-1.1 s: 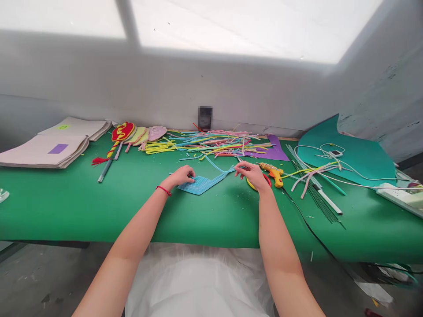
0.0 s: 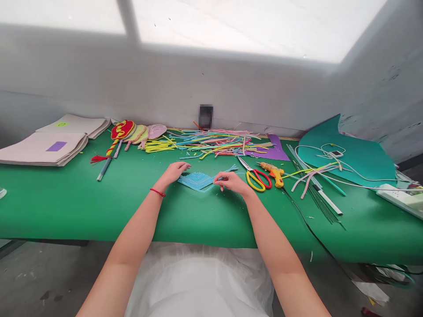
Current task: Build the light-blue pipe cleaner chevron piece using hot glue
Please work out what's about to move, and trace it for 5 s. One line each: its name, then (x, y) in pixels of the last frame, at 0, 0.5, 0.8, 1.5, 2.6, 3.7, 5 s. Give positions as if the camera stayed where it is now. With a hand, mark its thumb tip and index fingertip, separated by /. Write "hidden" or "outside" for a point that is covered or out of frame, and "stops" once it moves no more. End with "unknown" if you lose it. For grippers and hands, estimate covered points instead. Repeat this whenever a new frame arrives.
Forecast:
left hand: (188, 165)/(191, 168) (174, 170)/(179, 170) (178, 180)/(184, 176) (177, 182)/(180, 181) (194, 188)/(196, 188) (194, 187)/(195, 187) (200, 193)/(199, 188)

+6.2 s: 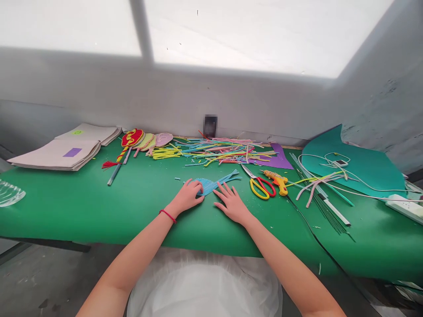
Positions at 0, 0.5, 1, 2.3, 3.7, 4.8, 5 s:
left hand: (203, 196)/(203, 195) (202, 196)/(202, 195) (202, 196)/(202, 195) (201, 194)/(202, 193) (201, 195)/(201, 193) (208, 198)/(212, 193) (208, 198)/(212, 192)
right hand: (215, 204)/(213, 191) (215, 202)/(213, 188) (216, 202)/(215, 189) (215, 201)/(213, 187) (214, 195)/(213, 181) unknown

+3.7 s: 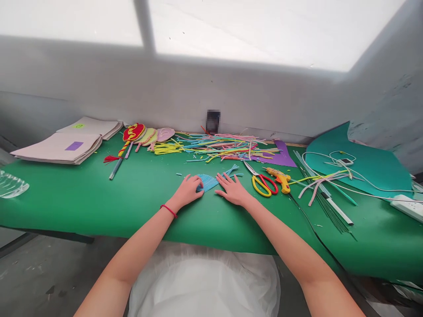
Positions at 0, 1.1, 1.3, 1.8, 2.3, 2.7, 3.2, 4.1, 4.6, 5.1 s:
light-blue pipe cleaner chevron piece: (207, 182) (207, 181) (206, 180) (204, 179) (203, 183) (203, 182) (203, 182) (215, 167) (209, 169) (206, 165)
left hand: (202, 191)/(203, 189) (210, 194)/(214, 189) (210, 194)/(214, 189) (210, 194)/(214, 186) (188, 176)/(190, 175) (188, 177)/(188, 177) (191, 177)/(191, 177) (203, 166)/(205, 163) (207, 167)/(205, 164) (202, 165)/(200, 162)

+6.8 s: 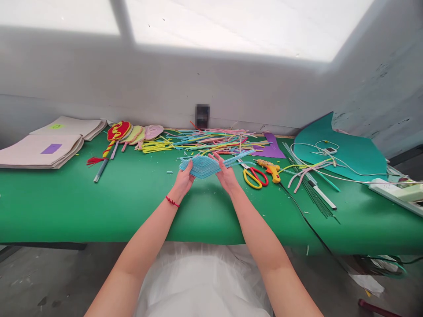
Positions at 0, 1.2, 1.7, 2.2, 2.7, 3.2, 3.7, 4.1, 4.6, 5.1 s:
light-blue pipe cleaner chevron piece: (203, 166) (209, 164) (206, 166) (200, 175) (204, 178) (203, 177) (197, 174) stops
left hand: (193, 159)/(196, 158) (212, 177)/(209, 173) (204, 168)/(203, 168) (195, 175)/(189, 171) (204, 180)/(203, 170) (210, 184)/(207, 173) (205, 176)/(207, 177) stops
right hand: (220, 159)/(212, 154) (216, 161)/(215, 159) (215, 162)/(214, 159) (238, 161)/(253, 160) (212, 171)/(215, 161) (217, 162)/(217, 157) (212, 140)/(208, 138) (211, 142)/(208, 141) (213, 139)/(212, 140) (211, 132)/(211, 132)

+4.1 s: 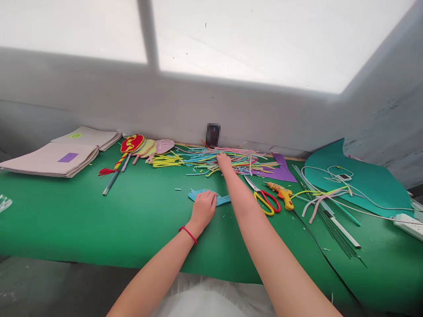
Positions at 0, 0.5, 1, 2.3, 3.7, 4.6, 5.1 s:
light-blue pipe cleaner chevron piece: (207, 195) (208, 194) (207, 195) (213, 202) stops
single light-blue pipe cleaner: hidden hidden (211, 150) (220, 199) (216, 213) stops
left hand: (216, 197)/(218, 199) (216, 197)/(219, 199) (216, 197)/(219, 199) (206, 182)/(209, 187) (205, 209)/(203, 194) (210, 217)/(209, 202) (206, 213)/(204, 200)
right hand: (222, 160)/(218, 159) (224, 158)/(222, 159) (222, 151)/(222, 151) (221, 202)/(217, 201) (217, 216)/(216, 219) (218, 209)/(220, 196) (211, 219)/(207, 203)

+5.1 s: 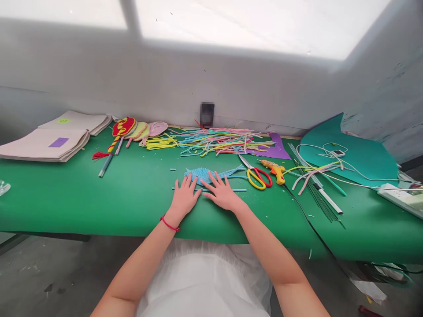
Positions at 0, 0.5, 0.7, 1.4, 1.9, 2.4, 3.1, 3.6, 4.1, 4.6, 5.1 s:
single light-blue pipe cleaner: (208, 190) (207, 192) (207, 192) (207, 191) (208, 192) (210, 193) (212, 193) (216, 195) stops
left hand: (200, 190)/(198, 178) (199, 189)/(198, 178) (200, 189)/(198, 178) (179, 179)/(184, 168) (201, 187)/(202, 174) (202, 191)/(198, 178) (203, 192)/(199, 179) unknown

